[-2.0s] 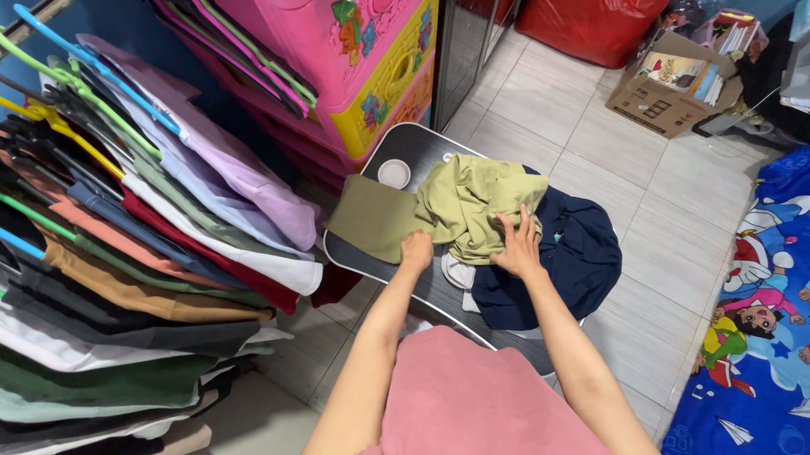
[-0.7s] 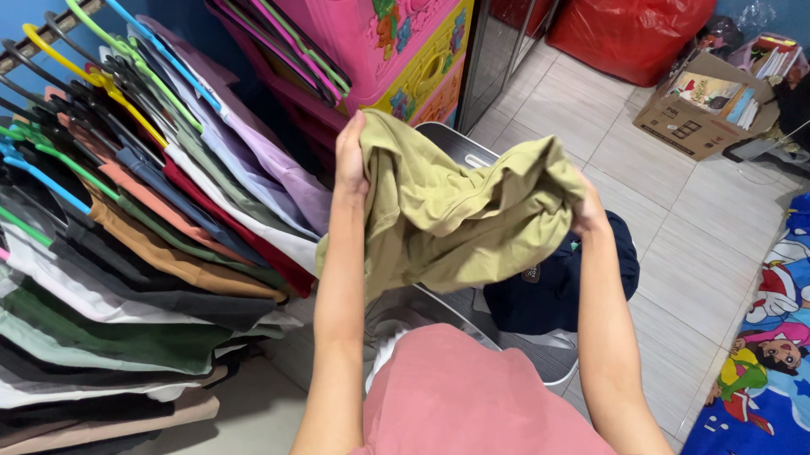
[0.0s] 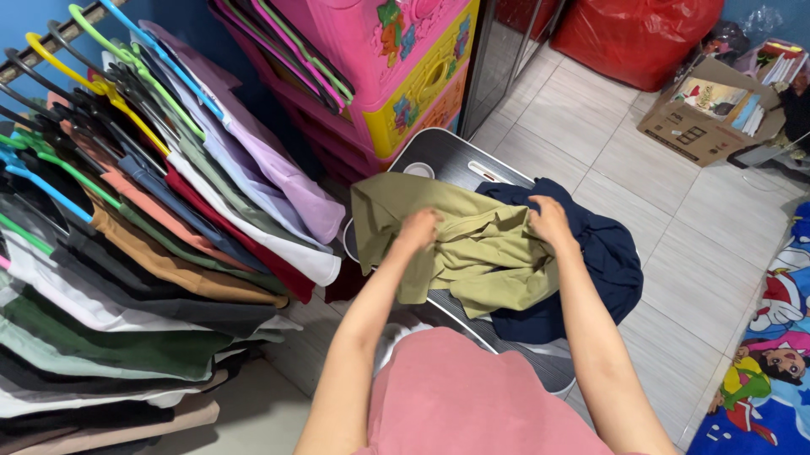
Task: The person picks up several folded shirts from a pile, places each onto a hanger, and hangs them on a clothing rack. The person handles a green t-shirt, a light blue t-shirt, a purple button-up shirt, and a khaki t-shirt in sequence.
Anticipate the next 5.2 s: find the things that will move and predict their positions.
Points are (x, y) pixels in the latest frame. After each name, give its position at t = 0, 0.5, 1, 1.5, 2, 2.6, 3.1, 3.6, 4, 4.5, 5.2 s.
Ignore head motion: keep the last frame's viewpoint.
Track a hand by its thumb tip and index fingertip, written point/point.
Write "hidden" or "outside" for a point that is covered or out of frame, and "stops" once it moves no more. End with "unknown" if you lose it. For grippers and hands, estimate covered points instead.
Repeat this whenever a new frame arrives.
khaki-green t-shirt: (468, 243) (478, 244) (487, 219) (472, 116) (471, 188) (467, 232) (467, 235) (458, 238) stops
black plastic hanger: hidden hidden hidden hidden hidden hidden hidden hidden hidden (289, 41) (259, 50)
left hand: (435, 231)/(444, 219) (443, 240)/(438, 222) (405, 149)/(405, 150) (354, 14)/(358, 28) (379, 159)/(379, 165) (402, 197)/(403, 196) (407, 195)/(405, 182) (336, 116)/(327, 98) (288, 52)/(274, 36) (283, 21)/(277, 16) (259, 40)/(257, 31)
right hand: (523, 203)/(524, 188) (537, 184)/(536, 184) (577, 145)/(575, 144) outside (575, 159)/(570, 159) (531, 202)/(531, 200) (534, 199)/(538, 189) (449, 143)/(452, 130) (356, 115)/(356, 100) (339, 113)/(333, 86) (316, 127)/(305, 100)

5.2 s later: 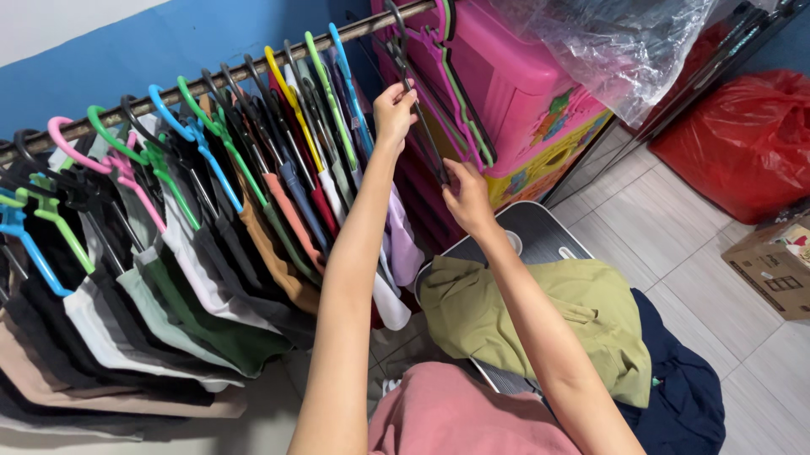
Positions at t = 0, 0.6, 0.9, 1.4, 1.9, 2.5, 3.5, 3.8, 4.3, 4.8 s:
khaki-green t-shirt: (513, 318) (513, 318) (513, 318) (513, 318) (513, 318) (513, 318) (535, 319) (528, 320) (523, 306) (529, 306)
black plastic hanger: (415, 101) (495, 157) (537, 218) (544, 286) (520, 304) (475, 294) (522, 276) (524, 273) (527, 262) (535, 259)
left hand: (413, 90)/(413, 80) (517, 182)/(513, 168) (518, 222)/(512, 196) (494, 281)/(497, 261) (472, 300)/(478, 289) (431, 300)/(435, 291) (471, 275)/(477, 264) (470, 270)/(476, 260) (479, 267)/(484, 256) (483, 263)/(488, 252)
right hand: (446, 186)/(445, 160) (536, 221)/(540, 210) (593, 262)/(598, 261) (594, 310)/(598, 308) (569, 316)/(574, 310) (587, 318)/(597, 298) (611, 320)/(615, 290) (607, 319)/(613, 277) (611, 297)/(601, 259) (610, 272)/(619, 262)

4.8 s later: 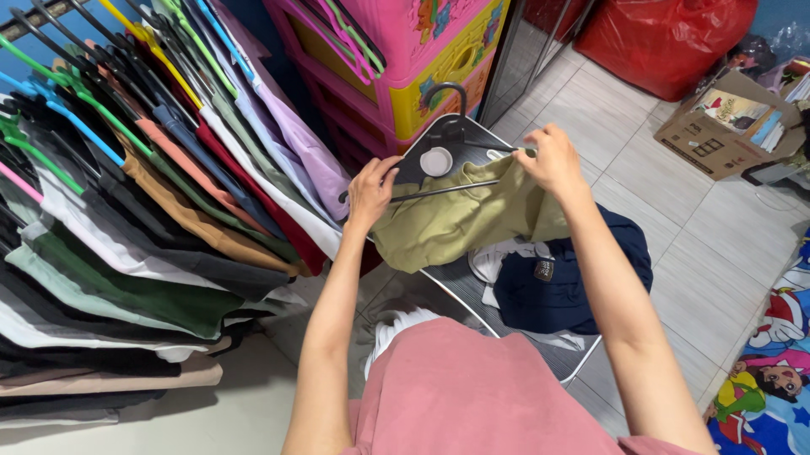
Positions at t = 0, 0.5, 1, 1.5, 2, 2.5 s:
khaki-green t-shirt: (468, 212) (474, 215) (472, 202) (473, 182) (452, 173) (439, 165)
black plastic hanger: (443, 153) (442, 157) (449, 148) (418, 142) (369, 149) (345, 156)
left hand: (396, 169)/(399, 157) (393, 177)/(395, 165) (402, 165)/(404, 153) (376, 168)/(377, 156) (336, 180)/(333, 169) (320, 191)/(318, 183)
right hand: (519, 152)/(525, 140) (525, 159)/(522, 153) (519, 142)/(521, 135) (541, 155)/(564, 119) (524, 154)/(546, 120) (503, 139)/(514, 112)

